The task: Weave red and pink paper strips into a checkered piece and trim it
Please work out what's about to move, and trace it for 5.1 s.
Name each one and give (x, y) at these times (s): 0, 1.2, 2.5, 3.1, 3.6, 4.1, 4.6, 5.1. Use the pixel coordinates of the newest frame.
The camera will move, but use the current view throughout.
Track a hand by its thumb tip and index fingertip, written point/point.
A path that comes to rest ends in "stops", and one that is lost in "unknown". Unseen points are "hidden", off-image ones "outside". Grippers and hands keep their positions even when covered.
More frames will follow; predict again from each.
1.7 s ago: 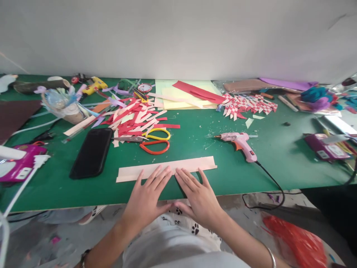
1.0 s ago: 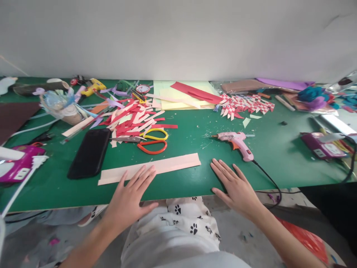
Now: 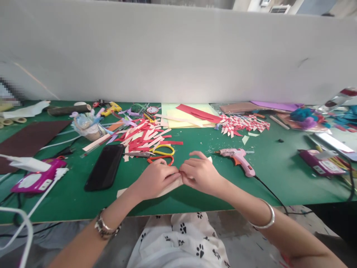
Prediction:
wide pale pink paper strip: (167, 185) (158, 175) (171, 156) (181, 156) (179, 154) (172, 153) (177, 151) (169, 154)
left hand: (181, 173)/(174, 183) (163, 164)/(162, 173) (178, 139)/(190, 143) (158, 103)/(168, 106) (173, 102)/(170, 113) (165, 99)/(156, 112) (167, 102)/(168, 113) (169, 101)/(171, 114)
right hand: (184, 171)/(185, 177) (186, 168)/(195, 175) (186, 100)/(196, 90) (169, 118)/(176, 114) (170, 116)/(174, 116) (167, 112)/(176, 123) (171, 108)/(179, 111) (169, 108)/(179, 116)

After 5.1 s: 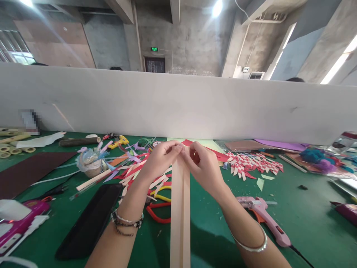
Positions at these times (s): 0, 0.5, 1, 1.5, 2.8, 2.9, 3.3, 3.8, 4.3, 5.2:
wide pale pink paper strip: (181, 208) (186, 211) (181, 213) (181, 216) (182, 215) (175, 216) (181, 216) (188, 215) stops
left hand: (184, 145)/(184, 157) (182, 146)/(177, 158) (185, 148)/(182, 158) (185, 148)/(183, 157) (180, 143)/(177, 154) (181, 144)/(176, 154) (188, 147)/(182, 158) (186, 145)/(183, 150) (188, 151)/(186, 158) (182, 145)/(177, 155)
right hand: (183, 152)/(192, 160) (182, 154)/(189, 160) (184, 153)/(191, 162) (184, 151)/(190, 163) (186, 152)/(192, 162) (186, 149)/(191, 161) (184, 150)/(192, 162) (190, 147)/(195, 159) (185, 151)/(192, 164) (182, 153)/(186, 166)

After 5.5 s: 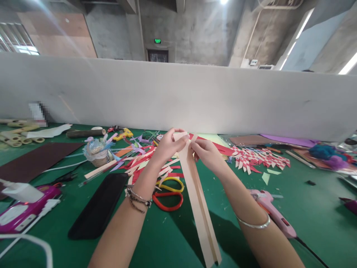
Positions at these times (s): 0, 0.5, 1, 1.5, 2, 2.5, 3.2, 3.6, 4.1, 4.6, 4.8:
wide pale pink paper strip: (197, 198) (193, 196) (187, 179) (186, 177) (188, 171) (190, 168) (183, 163) (182, 151) (184, 152) (180, 141) (182, 136)
left hand: (189, 135)/(186, 135) (193, 137)/(189, 144) (181, 129)/(177, 137) (191, 137)/(187, 145) (183, 130)/(178, 144) (183, 130)/(179, 141) (183, 130)/(176, 142) (180, 129)/(173, 141) (185, 132)/(177, 146) (186, 133)/(171, 145) (187, 137)/(176, 148)

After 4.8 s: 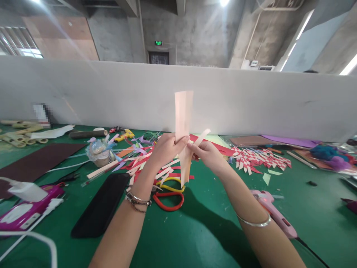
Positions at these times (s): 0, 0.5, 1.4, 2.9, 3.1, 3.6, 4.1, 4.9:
wide pale pink paper strip: (183, 137) (181, 139) (177, 134) (170, 124) (169, 123) (160, 115) (169, 108) (164, 107)

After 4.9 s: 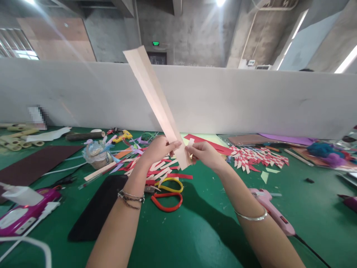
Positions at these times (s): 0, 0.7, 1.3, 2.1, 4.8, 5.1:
wide pale pink paper strip: (161, 108) (155, 106) (141, 87) (140, 88) (132, 154) (138, 139)
narrow pale pink paper strip: (191, 143) (190, 144) (190, 141) (192, 141) (186, 147) (182, 147)
left hand: (182, 142)/(172, 156) (180, 140)/(171, 151) (182, 143)/(176, 154) (179, 143)/(173, 151) (144, 139)/(149, 145) (154, 144)/(154, 145)
right hand: (184, 147)/(191, 158) (185, 148)/(191, 160) (185, 146)/(191, 158) (187, 145)/(188, 155) (194, 140)/(193, 149) (193, 141)/(192, 150)

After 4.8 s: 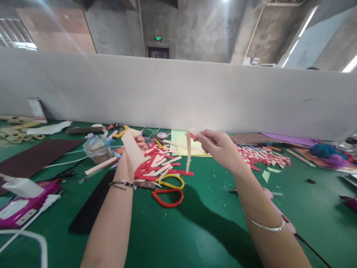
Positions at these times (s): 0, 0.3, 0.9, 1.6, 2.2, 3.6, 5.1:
wide pale pink paper strip: (133, 149) (140, 133) (157, 143) (154, 152) stops
narrow pale pink paper strip: (189, 143) (184, 143) (181, 145) (182, 144) (202, 161) (173, 195) (180, 232)
left hand: (145, 135)/(150, 141) (155, 140)/(155, 141) (154, 161)/(150, 163) unknown
right hand: (197, 136)/(195, 145) (196, 137)/(195, 146) (192, 141)/(192, 150) (195, 141)/(190, 147) (221, 164)/(224, 176) (189, 164)/(185, 157) (199, 234)/(200, 243)

